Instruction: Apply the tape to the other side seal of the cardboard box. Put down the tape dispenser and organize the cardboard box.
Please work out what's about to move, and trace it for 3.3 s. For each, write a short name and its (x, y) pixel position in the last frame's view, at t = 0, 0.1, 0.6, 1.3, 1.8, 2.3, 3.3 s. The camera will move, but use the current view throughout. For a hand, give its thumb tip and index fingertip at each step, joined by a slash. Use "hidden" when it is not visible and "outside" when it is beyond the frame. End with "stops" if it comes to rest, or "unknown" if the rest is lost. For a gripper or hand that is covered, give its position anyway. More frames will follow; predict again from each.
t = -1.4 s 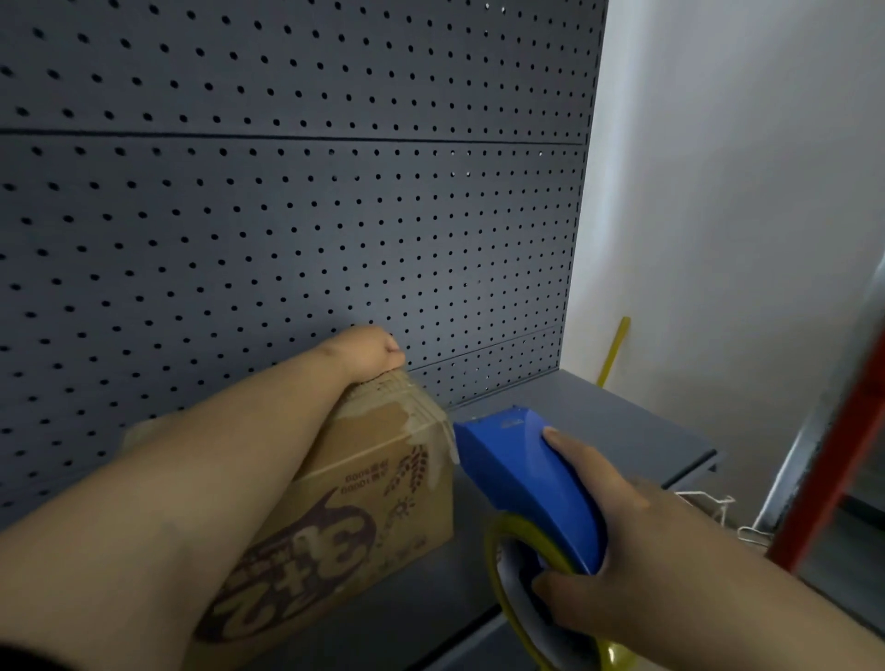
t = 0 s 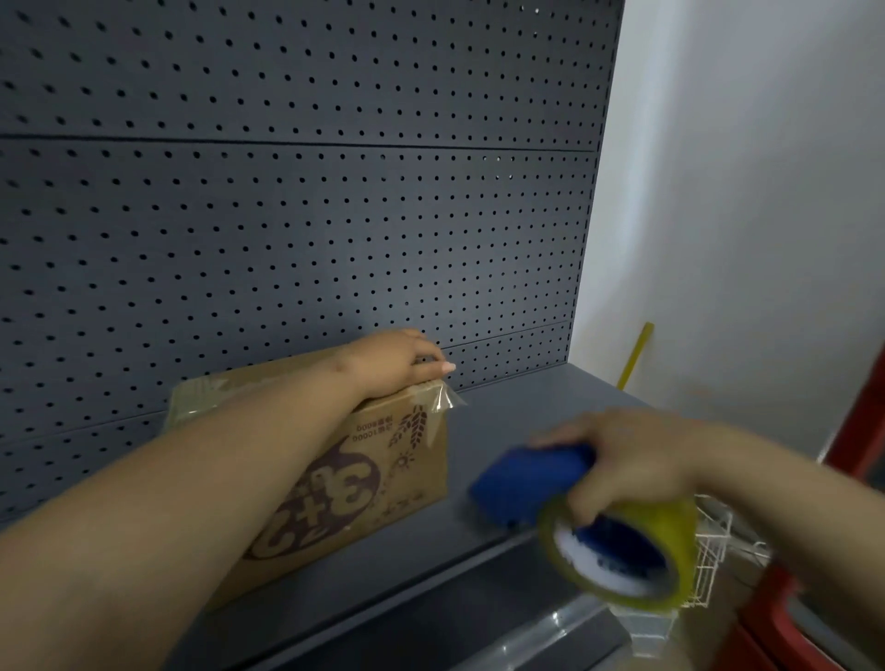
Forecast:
blue tape dispenser with yellowish tape roll: (588, 519) (597, 450) (509, 334) (478, 379) (500, 400) (470, 411) (470, 411)
brown printed cardboard box: (332, 470) (328, 469) (324, 461) (328, 442) (341, 450) (336, 443) (316, 452)
left hand: (453, 369)/(445, 371) (455, 370)/(450, 382) (455, 397)/(456, 406) (439, 404)/(447, 403) (442, 402)/(441, 402) (359, 317)/(342, 312) (152, 349)/(217, 377)
right hand: (568, 532)/(523, 463) (581, 447)/(531, 386) (484, 331)/(503, 267) (465, 381)/(469, 328) (515, 423)/(487, 375) (436, 310)/(429, 324) (352, 305)/(355, 348)

